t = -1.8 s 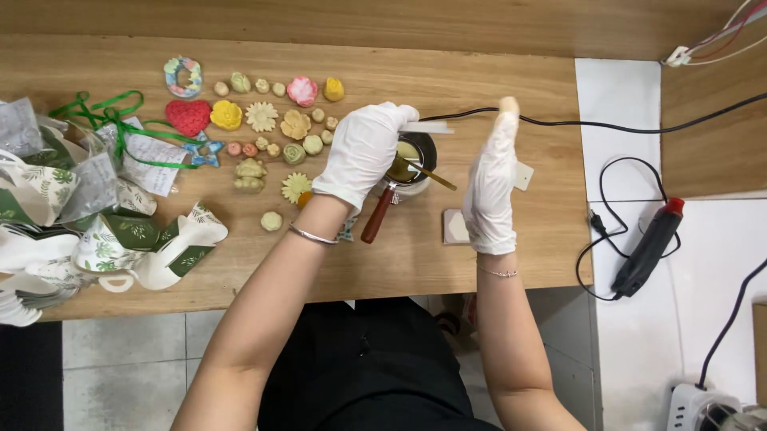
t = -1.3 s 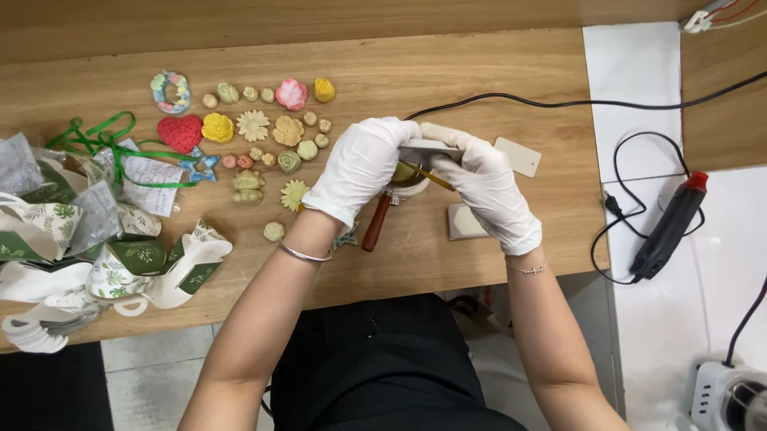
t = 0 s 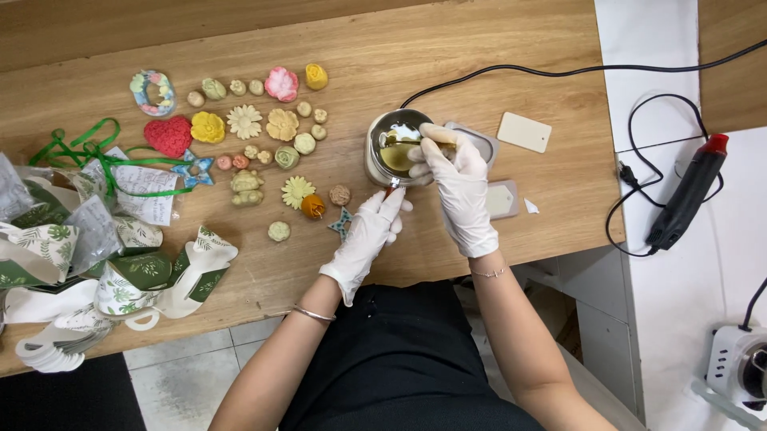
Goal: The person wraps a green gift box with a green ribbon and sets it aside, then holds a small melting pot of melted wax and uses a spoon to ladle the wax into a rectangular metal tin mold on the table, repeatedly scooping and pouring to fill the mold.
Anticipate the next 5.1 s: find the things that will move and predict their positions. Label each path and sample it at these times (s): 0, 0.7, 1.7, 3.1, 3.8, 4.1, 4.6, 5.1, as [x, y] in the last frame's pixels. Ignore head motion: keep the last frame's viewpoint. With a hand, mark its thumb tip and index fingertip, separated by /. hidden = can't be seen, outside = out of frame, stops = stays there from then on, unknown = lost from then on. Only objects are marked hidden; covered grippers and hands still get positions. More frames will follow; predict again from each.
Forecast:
long gold spoon: [422, 142] [458, 156] [457, 169] [473, 162] [457, 161] [478, 163] [512, 151] [511, 145]
left hand: [398, 193]/[409, 211] [399, 197]/[403, 213] [407, 204]/[397, 209] stops
right hand: [429, 142]/[426, 128] [491, 146]/[471, 149] [498, 154]/[472, 159] [520, 152]/[496, 153] [497, 154]/[475, 153] [525, 158]/[497, 155] [557, 151]/[533, 148] [565, 148]/[536, 144]

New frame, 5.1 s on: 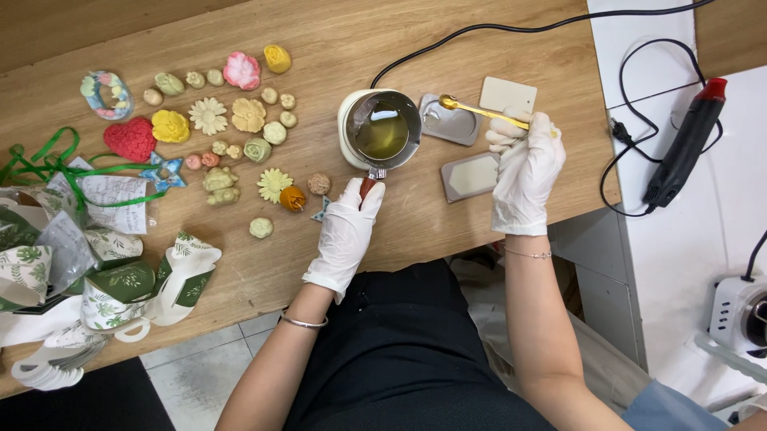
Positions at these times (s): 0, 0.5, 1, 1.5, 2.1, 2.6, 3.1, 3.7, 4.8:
long gold spoon: [494, 116] [441, 138] [426, 150] [433, 149] [479, 116] [467, 111] [487, 101] [431, 143] [462, 118]
right hand: [547, 116]/[517, 113] [475, 132]/[459, 131] [459, 144]/[439, 143] [477, 138]/[449, 140] [520, 108]/[498, 109] [494, 100]/[481, 107] [525, 88]/[499, 92] [469, 127]/[447, 133] [489, 104]/[471, 112]

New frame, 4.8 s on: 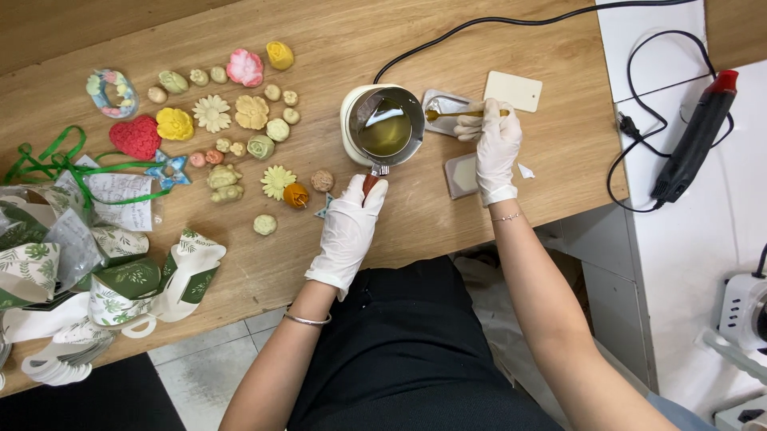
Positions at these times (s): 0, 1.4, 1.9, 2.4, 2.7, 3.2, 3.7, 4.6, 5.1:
long gold spoon: [467, 114] [431, 149] [469, 135] [481, 121] [489, 123] [472, 140] [438, 149] [507, 118] [495, 117]
left hand: [384, 186]/[375, 188] [385, 184]/[375, 185] [386, 184]/[376, 187] [387, 185]/[376, 186] [388, 185]/[377, 187] [388, 185]/[378, 185] [385, 183]/[377, 180] [382, 187]/[372, 186] [407, 200]/[406, 210]
right hand: [494, 100]/[476, 108] [469, 134]/[443, 140] [522, 125]/[491, 127] [517, 109]/[502, 114] [520, 110]/[506, 117] [525, 128]/[494, 130] [477, 140]/[454, 142] [551, 113]/[526, 120] [528, 101]/[512, 108]

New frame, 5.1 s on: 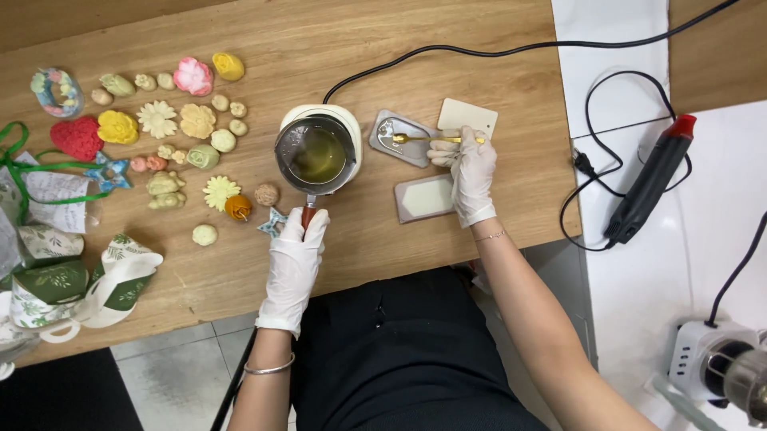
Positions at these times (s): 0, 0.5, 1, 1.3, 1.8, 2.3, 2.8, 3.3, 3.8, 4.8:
long gold spoon: [439, 139] [442, 135] [370, 164] [375, 165] [427, 144] [429, 133] [439, 138] [375, 167] [384, 165] [442, 141]
left hand: [326, 216]/[328, 226] [330, 211]/[327, 222] [328, 205]/[321, 212] [328, 205]/[319, 206] stops
right hand: [470, 126]/[456, 131] [478, 129]/[458, 128] [405, 156]/[384, 157] [413, 154]/[388, 158] [477, 141]/[451, 139] [463, 121]/[444, 126] [479, 128]/[460, 132] [408, 156]/[389, 159] [427, 153]/[402, 156] [478, 140]/[466, 140]

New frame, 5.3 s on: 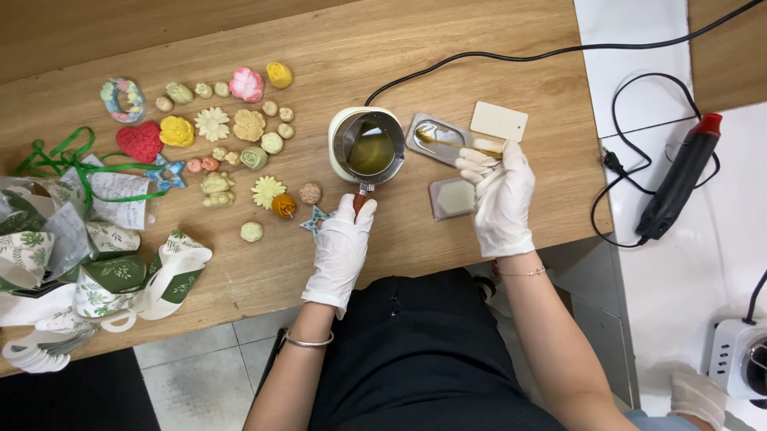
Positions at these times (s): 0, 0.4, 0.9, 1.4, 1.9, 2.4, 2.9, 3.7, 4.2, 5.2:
long gold spoon: [467, 148] [413, 164] [428, 163] [481, 148] [478, 147] [477, 151] [427, 165] [420, 166] [488, 147] [491, 146]
right hand: [518, 142]/[484, 143] [448, 153]/[427, 156] [469, 150]/[445, 155] [517, 141]/[496, 145] [511, 150]/[495, 148] [524, 155]/[496, 153] [465, 157]/[444, 159] [460, 154]/[434, 158] [535, 143]/[510, 142] [520, 147]/[502, 145]

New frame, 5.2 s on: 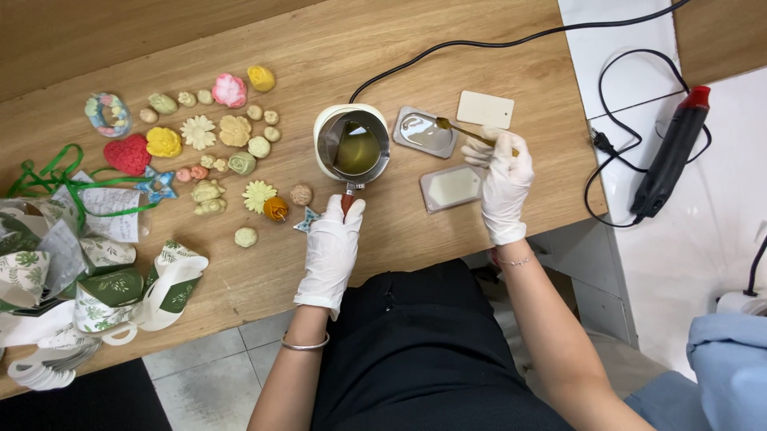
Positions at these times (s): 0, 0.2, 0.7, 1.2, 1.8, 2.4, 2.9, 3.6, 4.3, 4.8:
long gold spoon: [476, 136] [446, 146] [401, 158] [463, 143] [470, 146] [443, 136] [403, 156] [487, 135] [473, 124] [412, 149]
right hand: [505, 135]/[487, 134] [493, 136]/[465, 138] [435, 145]/[417, 150] [508, 131]/[479, 135] [498, 133]/[483, 140] [486, 123]/[462, 128] [435, 136]/[416, 145] [528, 124]/[505, 130] [478, 114]/[474, 120] [451, 129]/[427, 140]

